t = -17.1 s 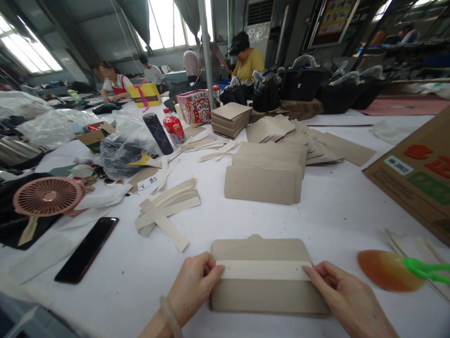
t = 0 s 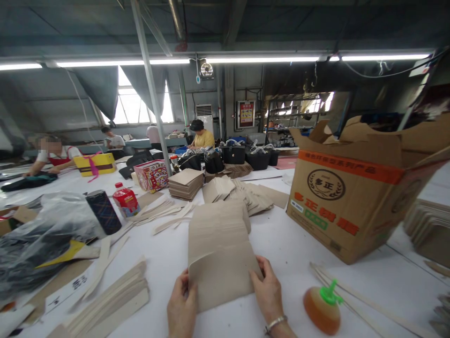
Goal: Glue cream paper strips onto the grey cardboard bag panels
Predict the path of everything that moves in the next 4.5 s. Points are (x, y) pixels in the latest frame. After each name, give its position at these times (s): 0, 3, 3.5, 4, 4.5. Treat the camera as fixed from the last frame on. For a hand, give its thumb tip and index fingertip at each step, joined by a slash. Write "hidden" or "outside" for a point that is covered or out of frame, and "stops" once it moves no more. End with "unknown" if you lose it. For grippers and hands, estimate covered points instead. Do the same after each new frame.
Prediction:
grey cardboard panel: (224, 278) outside outside outside outside
grey cardboard panel: (220, 246) outside stops
left hand: (195, 281)/(193, 275) outside outside outside outside
right hand: (254, 269)/(254, 259) outside outside outside (312, 320)/(322, 297)

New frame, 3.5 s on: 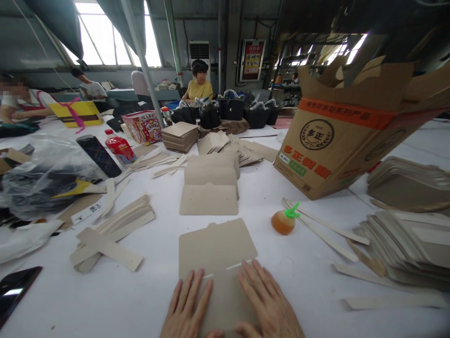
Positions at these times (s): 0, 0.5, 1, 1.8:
grey cardboard panel: (225, 302) (234, 306) (229, 313) (229, 313)
amber glue bottle with green nozzle: (283, 222) (283, 222) (284, 222) (359, 325)
left hand: (217, 328)/(213, 283) (216, 330)/(214, 285) outside/(233, 326) outside
right hand: (239, 318)/(237, 275) (261, 278)/(264, 249) (275, 227)/(286, 216) (371, 319)/(357, 290)

